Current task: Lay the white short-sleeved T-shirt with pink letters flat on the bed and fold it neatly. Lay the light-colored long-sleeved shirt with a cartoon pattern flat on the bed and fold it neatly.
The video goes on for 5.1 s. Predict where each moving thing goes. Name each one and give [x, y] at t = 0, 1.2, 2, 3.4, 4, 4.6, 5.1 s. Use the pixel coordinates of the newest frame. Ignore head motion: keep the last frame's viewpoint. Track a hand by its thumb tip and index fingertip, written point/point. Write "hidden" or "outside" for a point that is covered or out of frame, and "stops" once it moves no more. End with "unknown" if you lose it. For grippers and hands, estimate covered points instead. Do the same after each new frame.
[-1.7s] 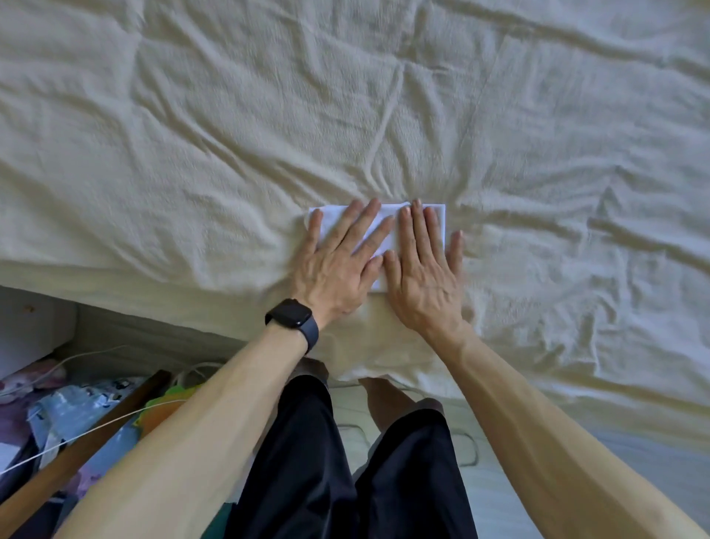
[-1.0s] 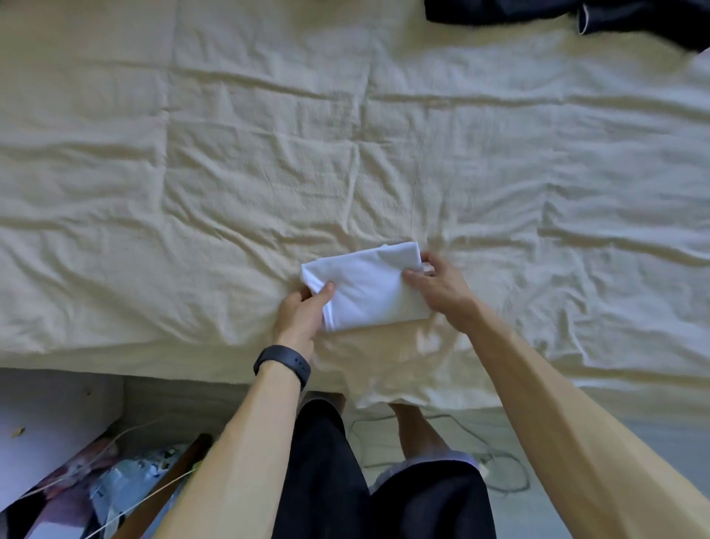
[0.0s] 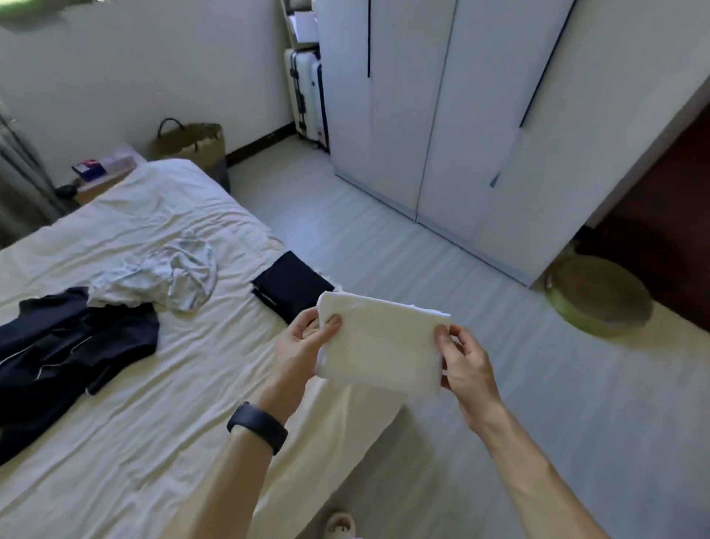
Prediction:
folded white T-shirt: [382, 345] [371, 198] [289, 273] [293, 277] stops
left hand: [342, 314]/[341, 306] [341, 213]/[344, 213] [296, 296]/[302, 302] [303, 280]/[285, 296] [332, 262]/[303, 268] [375, 312]/[336, 323] [228, 509]/outside
right hand: [442, 323]/[432, 330] [365, 165]/[371, 175] [258, 258]/[264, 261] [279, 270]/[263, 273] [330, 202]/[310, 200] [370, 223]/[342, 224] [267, 331]/[225, 324]

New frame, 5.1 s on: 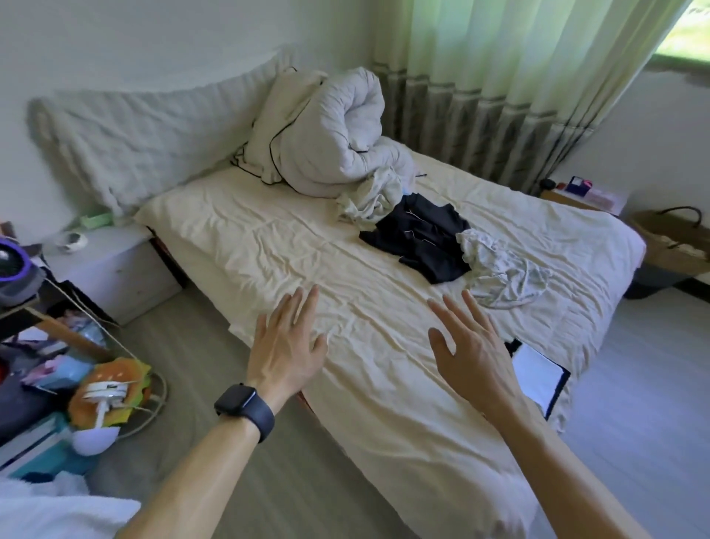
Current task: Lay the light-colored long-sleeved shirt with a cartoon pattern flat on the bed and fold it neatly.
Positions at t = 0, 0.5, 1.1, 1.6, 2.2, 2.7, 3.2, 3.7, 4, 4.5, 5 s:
light cartoon-patterned long-sleeved shirt: [501, 271] [501, 271] [501, 271] [499, 277] [405, 248] [290, 223] [284, 202] [283, 158] [259, 146] [285, 121] [290, 122]
left hand: [323, 325]/[310, 276] [346, 257]/[352, 226] [389, 290]/[399, 277] [386, 307]/[394, 288] [353, 290]/[370, 273] [291, 221]/[316, 210] [270, 155]/[272, 157] [264, 71]/[271, 80] [258, 27]/[263, 34] [242, 65]/[260, 37] [238, 13]/[241, 19]
right hand: [432, 326]/[431, 296] [416, 281]/[426, 264] [423, 305]/[434, 299] [461, 295]/[472, 303] [363, 272]/[367, 271] [311, 186]/[299, 181] [319, 151]/[308, 147] [280, 110]/[302, 116] [241, 65]/[257, 83] outside [293, 45]/[296, 55]

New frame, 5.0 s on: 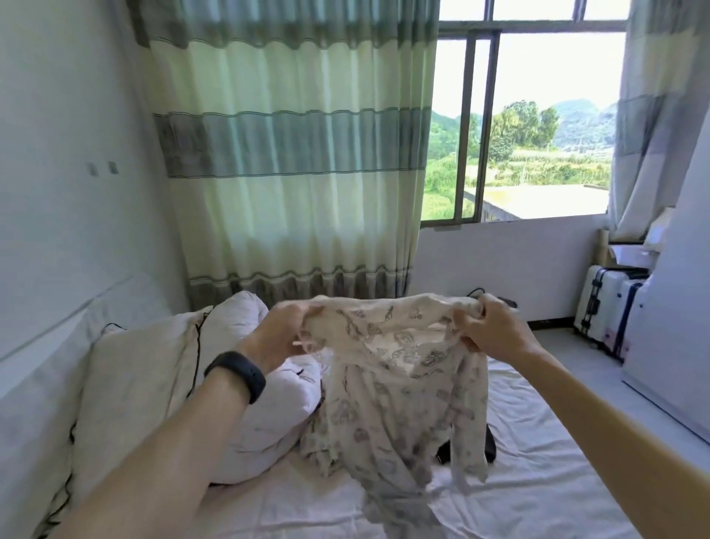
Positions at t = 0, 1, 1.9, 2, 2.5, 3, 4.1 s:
light cartoon-patterned long-sleeved shirt: [397, 400] outside outside outside outside outside [371, 528]
left hand: [322, 306]/[335, 312] [289, 491]/[299, 487] outside outside outside [318, 503]/[314, 493] [325, 501]/[328, 493]
right hand: [457, 314]/[471, 324] [395, 485]/[403, 456] outside outside outside [442, 471]/[442, 465] [404, 495]/[409, 479]

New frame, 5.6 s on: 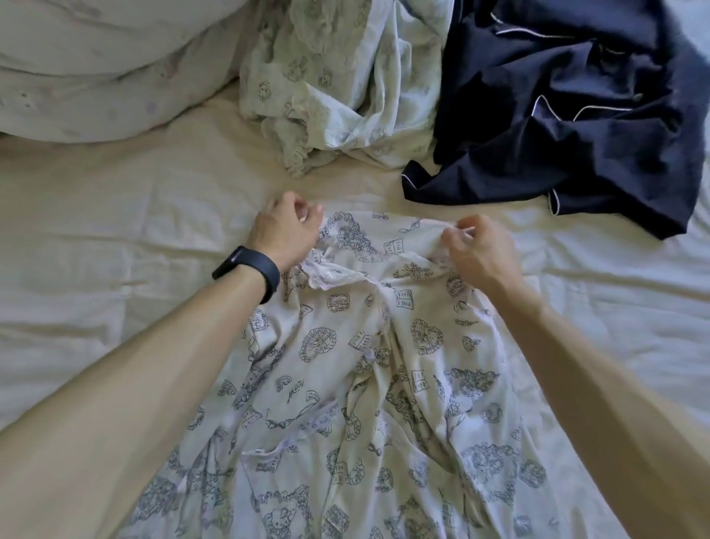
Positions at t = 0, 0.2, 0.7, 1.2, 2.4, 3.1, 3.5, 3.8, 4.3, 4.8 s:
light cartoon-patterned long-sleeved shirt: [361, 395] [368, 398] [391, 401] [359, 400] [338, 381] [366, 369] [367, 439] [367, 439] [349, 470] [357, 478]
left hand: [319, 208]/[304, 206] [365, 257]/[352, 230] [396, 269]/[409, 271] [281, 260]/[284, 221] [304, 217]/[303, 232] [306, 195]/[301, 202] [352, 399]/[341, 370] outside/[290, 531] outside outside
right hand: [453, 228]/[459, 227] [470, 264]/[465, 241] [485, 261]/[471, 239] [402, 276]/[404, 251] [356, 278]/[352, 265] [466, 226]/[466, 217] [440, 445]/[464, 415] outside outside outside

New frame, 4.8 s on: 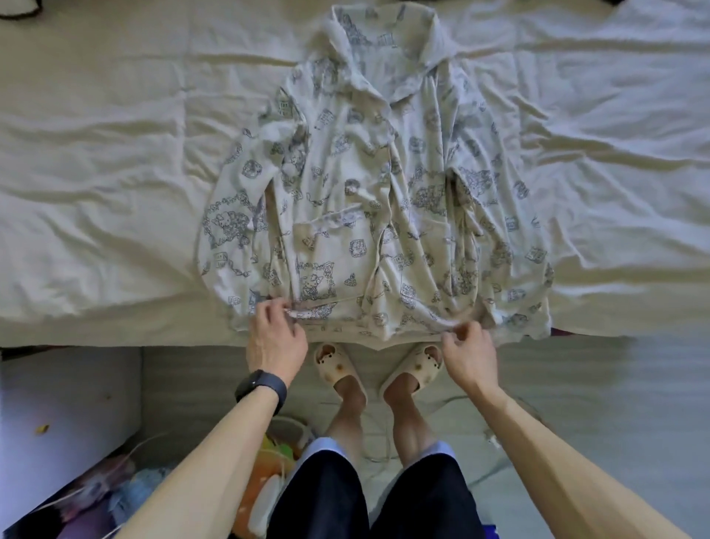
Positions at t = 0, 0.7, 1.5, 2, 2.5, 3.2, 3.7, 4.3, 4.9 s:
light cartoon-patterned long-sleeved shirt: [379, 194] [381, 199] [383, 201] [379, 199] [407, 170] [413, 174] [422, 137] [403, 166] [402, 185]
left hand: [295, 324]/[284, 304] [293, 296]/[293, 306] [267, 336]/[254, 326] [455, 243]/[459, 202] [490, 206]/[499, 175] [484, 40]/[481, 40] [488, 144]/[505, 107] [452, 221]/[448, 188] [426, 293]/[428, 251]
right hand: [450, 335]/[457, 330] [475, 303]/[465, 316] [473, 345]/[481, 351] [543, 276]/[542, 284] outside [582, 84]/[575, 86] [518, 193]/[522, 202] [501, 295]/[498, 293] [517, 315]/[517, 323]

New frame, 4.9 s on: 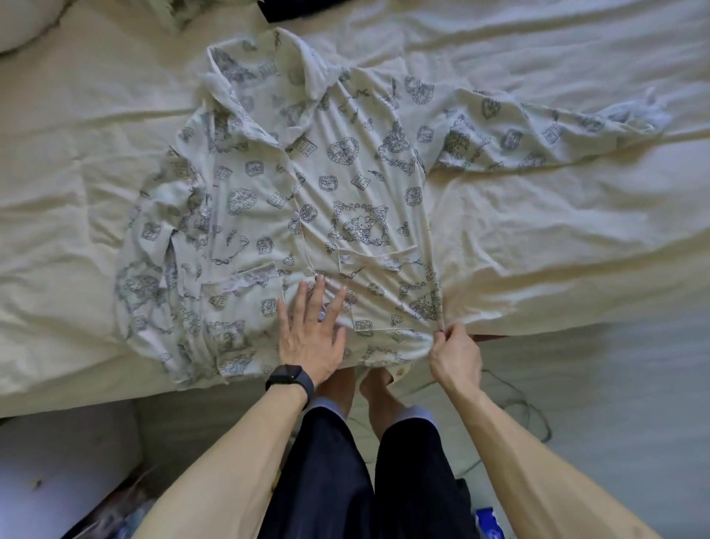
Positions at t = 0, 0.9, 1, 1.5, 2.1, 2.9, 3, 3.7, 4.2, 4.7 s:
light cartoon-patterned long-sleeved shirt: [297, 222] [272, 211] [238, 207] [252, 203] [245, 211] [229, 196] [237, 193] [240, 203] [257, 191] [182, 180]
left hand: [343, 324]/[338, 282] [142, 283]/[132, 273] [106, 272]/[103, 271] [4, 203]/[0, 176] [46, 241]/[44, 214] [102, 161]/[99, 130] [117, 132]/[126, 129] [98, 117]/[108, 118] [49, 197]/[38, 180] outside
right hand: [439, 331]/[441, 339] [186, 262]/[209, 230] [186, 265]/[211, 229] [183, 260]/[212, 231] [173, 135]/[176, 133] [166, 128]/[171, 117] [169, 132]/[173, 119] [172, 115]/[173, 103] [146, 167]/[161, 139] [10, 209]/[13, 183]

